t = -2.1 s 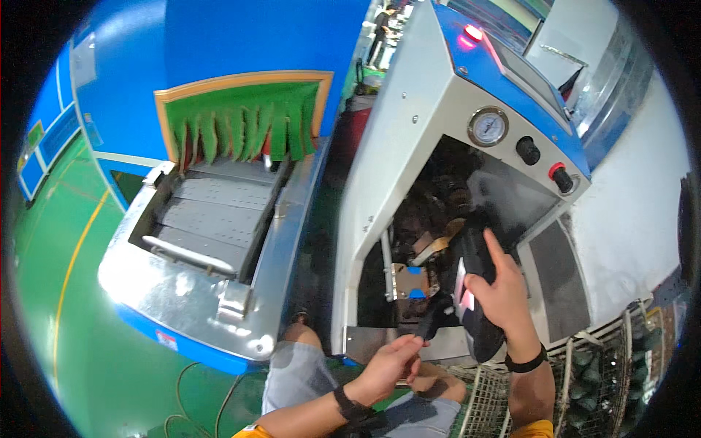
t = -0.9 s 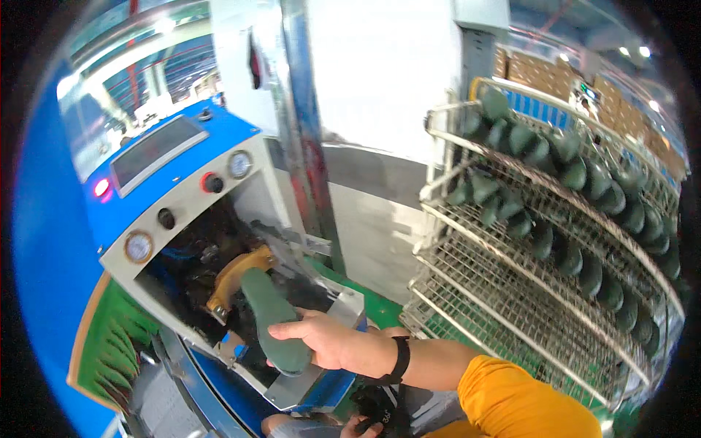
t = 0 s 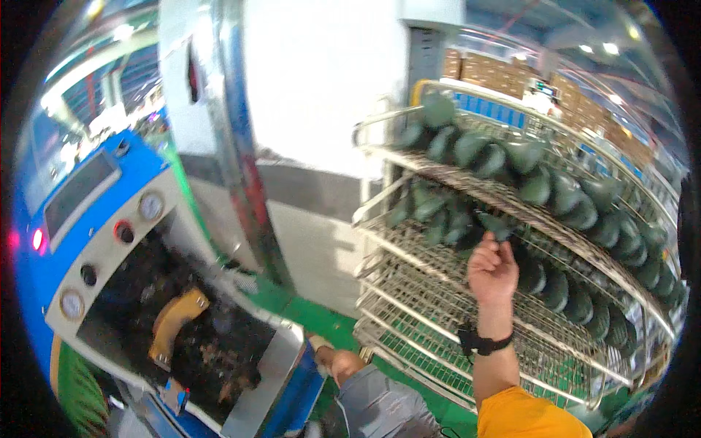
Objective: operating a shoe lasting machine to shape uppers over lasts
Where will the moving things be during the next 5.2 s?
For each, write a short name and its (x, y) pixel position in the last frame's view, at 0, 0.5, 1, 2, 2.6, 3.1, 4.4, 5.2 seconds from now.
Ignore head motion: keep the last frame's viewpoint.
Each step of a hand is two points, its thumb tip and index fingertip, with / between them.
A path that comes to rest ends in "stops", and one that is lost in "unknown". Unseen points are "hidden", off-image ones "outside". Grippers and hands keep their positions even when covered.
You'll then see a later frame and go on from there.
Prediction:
black sneaker with white stripes: (100, 400) (100, 400) (106, 403) outside outside outside (233, 323) (318, 423)
green shoe last: hidden hidden hidden outside (280, 430) (295, 437) hidden (298, 407)
right hand: (506, 240)/(495, 234) (349, 345)/(338, 354) (321, 394)/(319, 396) outside/(276, 415) outside/(303, 401) (326, 428)/(311, 406) (213, 349)/(179, 302) (333, 393)/(304, 379)

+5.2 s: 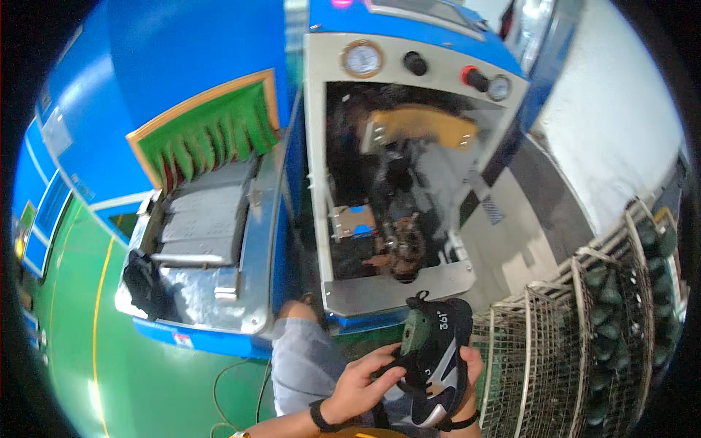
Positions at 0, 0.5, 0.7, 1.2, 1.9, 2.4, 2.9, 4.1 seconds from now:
black sneaker with white stripes: (438, 359) (470, 259) (464, 222) (433, 218) (455, 219) (450, 222) (421, 378) (414, 381)
green shoe last: (415, 332) hidden hidden hidden (423, 158) (428, 199) (431, 243) (612, 414)
left hand: (402, 373)/(397, 364) (427, 326)/(434, 308) (435, 304)/(441, 273) (418, 306)/(426, 285) (401, 296)/(406, 280) (469, 179)/(449, 166) (395, 337)/(423, 346) (377, 389)/(375, 377)
right hand: (465, 349)/(451, 318) (474, 258)/(483, 202) (454, 215)/(461, 163) (420, 210)/(429, 161) (441, 237)/(477, 182) (425, 239)/(458, 192) (439, 391)/(460, 344) (603, 423)/(610, 403)

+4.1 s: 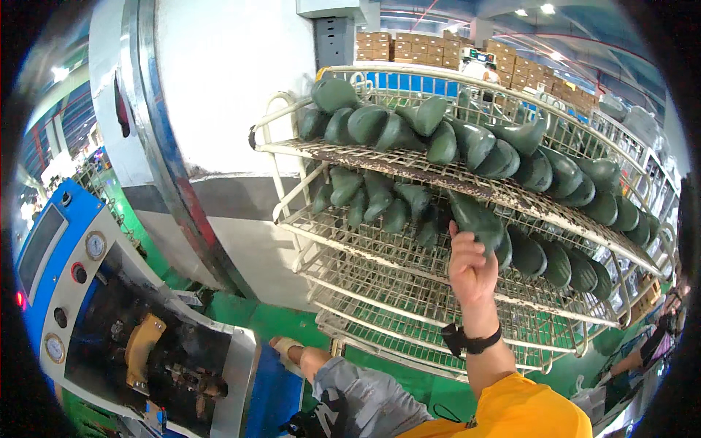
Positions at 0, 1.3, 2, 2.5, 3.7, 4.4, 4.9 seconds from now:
black sneaker with white stripes: outside outside outside outside outside (242, 406) (175, 341)
green shoe last: hidden hidden hidden hidden outside (227, 399) (147, 361)
right hand: (482, 232)/(459, 224) (265, 377)/(261, 373) (278, 432)/(266, 426) (312, 400)/(303, 398) outside (256, 381)/(227, 369) (159, 363)/(132, 324)

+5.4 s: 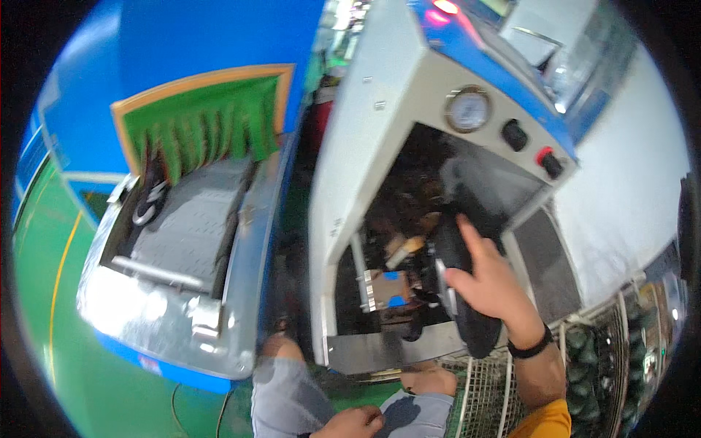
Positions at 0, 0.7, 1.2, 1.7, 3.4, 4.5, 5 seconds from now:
black sneaker with white stripes: (466, 279) (487, 286) (477, 286) outside (149, 301) (100, 299) (100, 299)
black sneaker with white stripes: (150, 200) (150, 200) (150, 200) (150, 200) hidden (175, 196) (353, 386)
green shoe last: (463, 240) (477, 215) (477, 261) (473, 307) hidden hidden hidden
left hand: (382, 417)/(377, 411) (444, 357)/(439, 345) (504, 249)/(484, 246) (411, 418)/(415, 420) (117, 345)/(121, 324) (173, 213)/(161, 201) (322, 419)/(303, 364)
right hand: (454, 275)/(468, 218) (478, 295)/(528, 249) (452, 308)/(499, 262) outside/(481, 412) outside/(558, 436) (401, 388)/(394, 382) (368, 369)/(352, 354)

